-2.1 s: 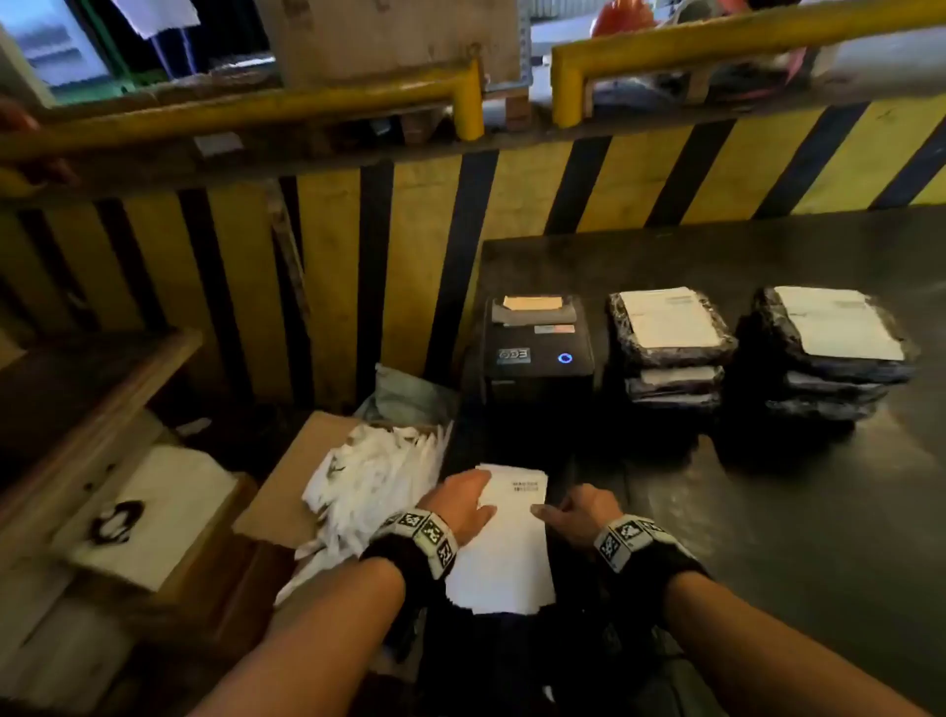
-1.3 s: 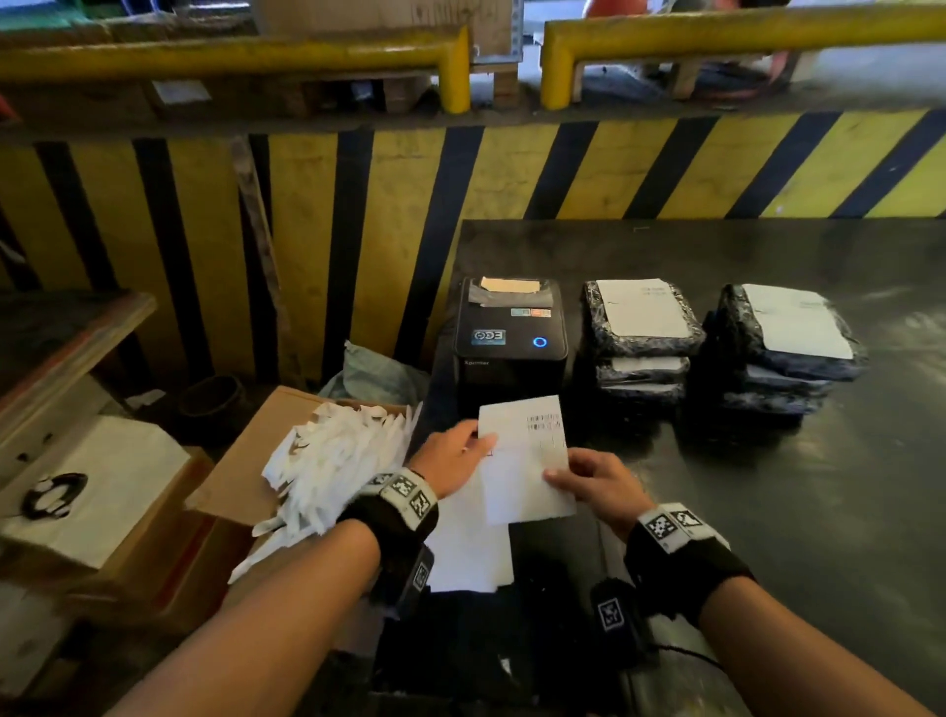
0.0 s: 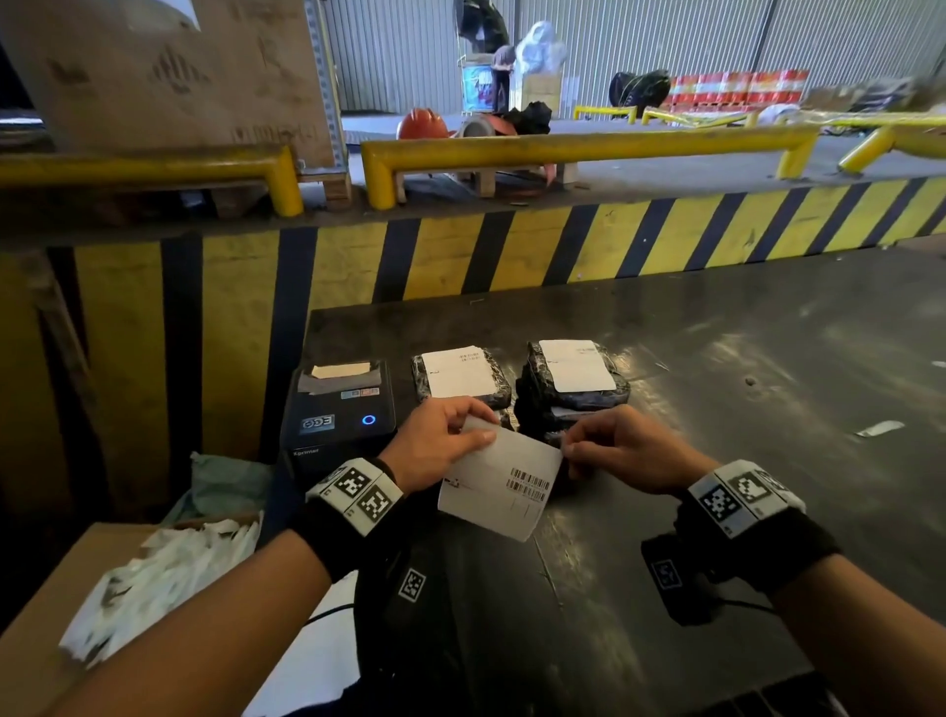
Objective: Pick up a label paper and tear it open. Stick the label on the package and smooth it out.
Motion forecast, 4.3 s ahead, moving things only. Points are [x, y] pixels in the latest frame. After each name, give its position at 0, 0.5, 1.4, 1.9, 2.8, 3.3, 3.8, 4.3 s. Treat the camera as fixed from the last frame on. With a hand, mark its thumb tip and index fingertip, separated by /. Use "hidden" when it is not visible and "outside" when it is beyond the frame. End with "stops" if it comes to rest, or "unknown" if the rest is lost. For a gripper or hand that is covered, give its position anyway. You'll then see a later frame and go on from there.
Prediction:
white barcode label: [500, 478] [530, 485] [524, 507] [426, 493] [381, 385] [328, 497] [320, 559] [366, 472]
white label backing sheet: hidden hidden hidden hidden [521, 375] [470, 497] [402, 572] [385, 573]
left hand: [494, 429]/[500, 422] [531, 431]/[528, 445] [464, 454]/[471, 451] [369, 451]/[376, 441] [298, 380]/[301, 378] [307, 469]/[313, 470] [281, 508]/[288, 510] [357, 402]/[365, 395]
right hand: [561, 450]/[560, 461] [539, 446]/[532, 463] [518, 455]/[510, 470] [429, 456]/[424, 447] [588, 359]/[594, 351] [474, 465]/[475, 457] [392, 548]/[392, 542] [375, 444]/[384, 438]

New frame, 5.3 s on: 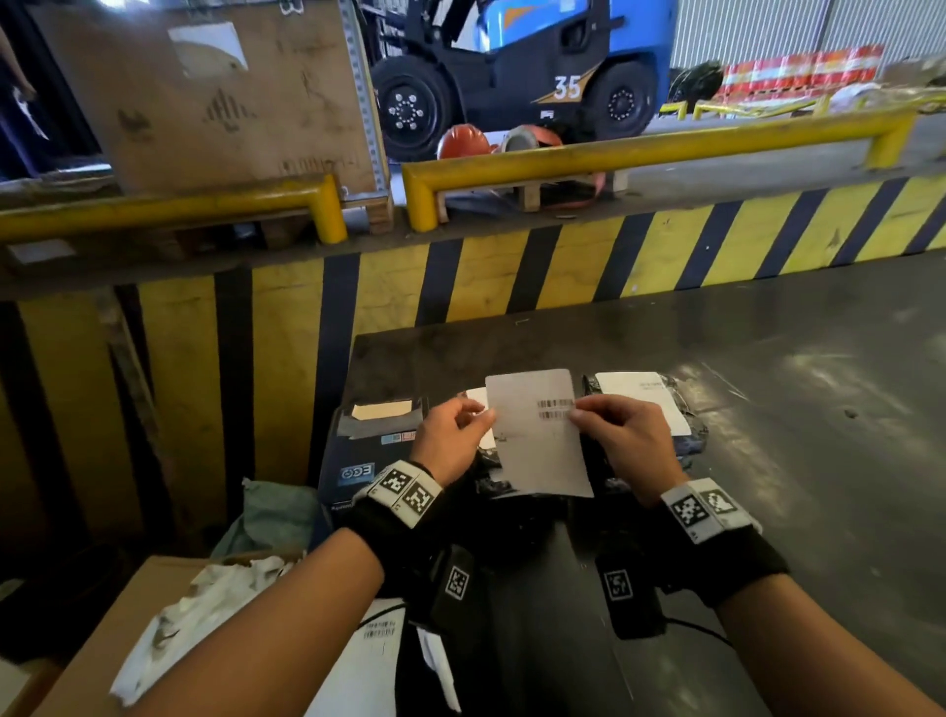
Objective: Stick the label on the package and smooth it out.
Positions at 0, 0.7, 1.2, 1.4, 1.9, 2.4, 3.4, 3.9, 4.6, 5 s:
white barcode label: [537, 433] [512, 375] [504, 395] [505, 398] [505, 402] stops
left hand: [492, 408]/[487, 408] [480, 394]/[477, 380] [477, 413]/[470, 397] [477, 416]/[470, 401] [478, 419]/[473, 405] [496, 430]/[490, 419] [500, 445]/[494, 417] [503, 444]/[493, 418] [502, 446]/[490, 419] [492, 464]/[489, 428]
right hand: [569, 411]/[570, 408] [540, 367]/[539, 353] [530, 390]/[527, 379] [529, 393]/[526, 382] [526, 395]/[528, 384] [523, 386]/[527, 371] [485, 405]/[483, 389] [480, 406]/[481, 403] [512, 404]/[512, 397] [479, 419]/[479, 416]

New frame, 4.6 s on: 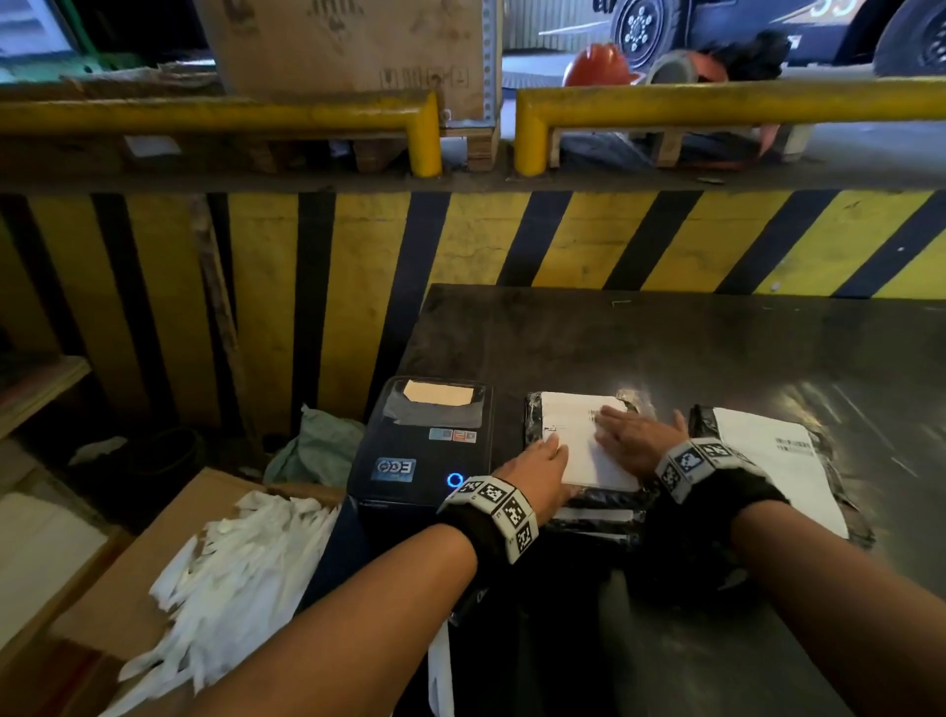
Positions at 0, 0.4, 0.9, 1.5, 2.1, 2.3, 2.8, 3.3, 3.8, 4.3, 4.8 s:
black plastic-wrapped package: [585, 446] [585, 446] [585, 446] [585, 446] [585, 446] [585, 446] [585, 446] [585, 446] [585, 446] [585, 446] [588, 466]
left hand: [571, 484]/[562, 441] [554, 506]/[559, 454] [558, 515]/[560, 456] [556, 531]/[557, 456] [544, 540]/[554, 462] [546, 535]/[554, 460] [535, 535]/[553, 462] [534, 534]/[555, 463] [543, 539]/[554, 461] [558, 666]/[546, 591] [552, 710]/[532, 626]
right hand: [595, 430]/[595, 415] [549, 439]/[548, 430] [558, 437]/[559, 425] [556, 467]/[553, 442] [556, 458]/[556, 456] [612, 457]/[608, 460] [612, 511]/[597, 463] [601, 544]/[590, 475] [602, 512]/[598, 456] [594, 453]/[655, 442] [605, 461]/[629, 433]

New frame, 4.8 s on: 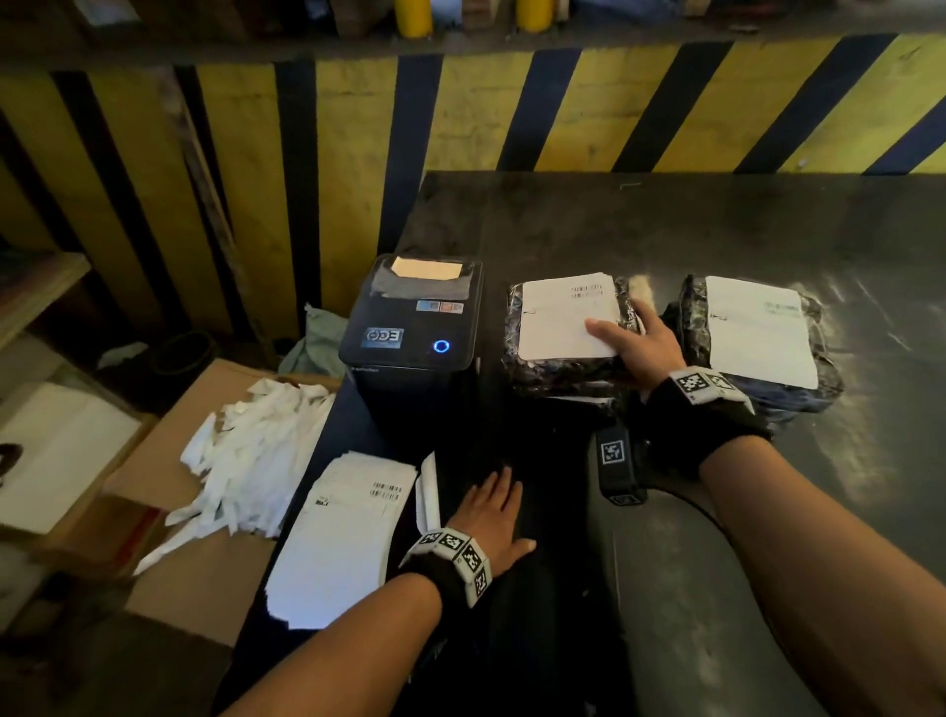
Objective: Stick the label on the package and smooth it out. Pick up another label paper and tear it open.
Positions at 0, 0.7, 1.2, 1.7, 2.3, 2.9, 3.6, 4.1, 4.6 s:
white barcode label: [569, 316] [569, 520] [572, 577] [547, 577] stops
black plastic-wrapped package: [571, 331] [572, 527] [572, 578] [548, 579] stops
white barcode label: [343, 540] [343, 540] [343, 540] [343, 540] [343, 540] [346, 541] [329, 435] [323, 384] [325, 396]
left hand: [529, 538]/[516, 477] [501, 624]/[494, 548] [476, 677]/[478, 589] [475, 664]/[474, 594] [331, 498]/[334, 443] [304, 544]/[318, 485] [289, 371]/[309, 353] [292, 316]/[302, 302] [307, 322]/[321, 307]
right hand: [587, 323]/[615, 300] [593, 544]/[628, 500] [588, 599]/[621, 549] [584, 593]/[612, 541] [390, 495]/[429, 447] [377, 521]/[388, 542] [356, 450]/[353, 443] [377, 348]/[377, 356] [380, 359]/[368, 372]

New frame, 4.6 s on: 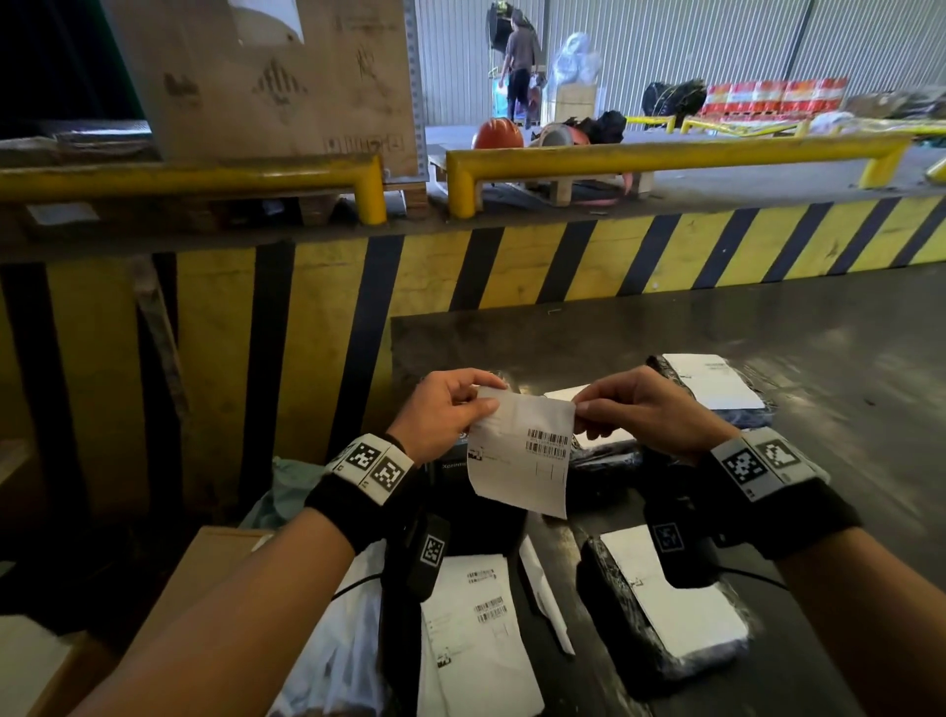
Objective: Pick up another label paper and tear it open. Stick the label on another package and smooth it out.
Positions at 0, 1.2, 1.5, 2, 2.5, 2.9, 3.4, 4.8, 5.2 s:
white barcode label: [520, 451] [520, 427] [566, 478] [514, 454] [467, 457] [411, 485] [372, 553] [629, 408] [649, 360]
white label backing sheet: hidden hidden hidden hidden [546, 469] [594, 476] [558, 541] [552, 589] [552, 589]
left hand: [495, 399]/[508, 386] [522, 390]/[517, 398] [526, 411]/[530, 418] [502, 407]/[510, 406] [423, 433]/[430, 424] [338, 466]/[345, 460] [349, 489]/[361, 482] [567, 386]/[560, 378] [601, 384]/[591, 366]
right hand: [577, 405]/[564, 418] [545, 412]/[542, 420] [527, 427]/[524, 434] [516, 423]/[516, 417] [571, 454]/[573, 446] [653, 470]/[657, 460] [547, 528]/[549, 516] [641, 407]/[640, 396] [657, 366]/[656, 354]

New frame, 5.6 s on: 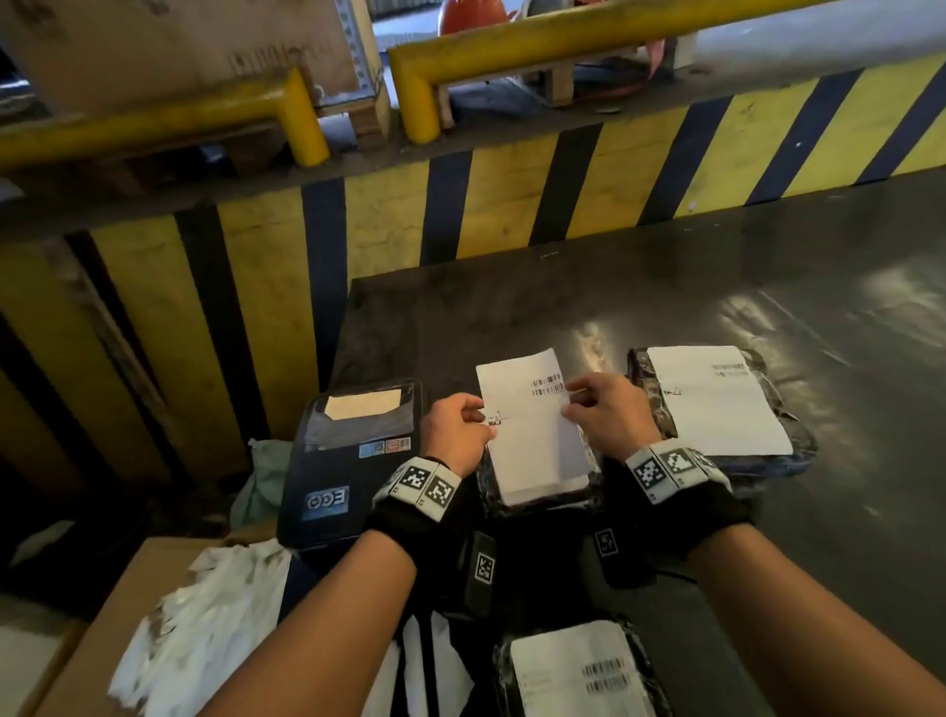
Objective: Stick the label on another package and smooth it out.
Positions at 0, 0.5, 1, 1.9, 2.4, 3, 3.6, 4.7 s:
white barcode label: [534, 423] [532, 437] [531, 443] [522, 449] stops
left hand: [497, 430]/[488, 405] [493, 444]/[483, 418] [489, 442]/[482, 418] [517, 488]/[504, 450] [520, 486]/[504, 451] [520, 488]/[501, 446] [520, 513]/[505, 461] [523, 522]/[506, 465]
right hand: [564, 404]/[564, 384] [562, 424]/[560, 406] [559, 434]/[561, 407] [510, 403]/[509, 389] [497, 413]/[498, 399] [494, 441]/[492, 422] [511, 446]/[508, 427] [539, 461]/[529, 436]

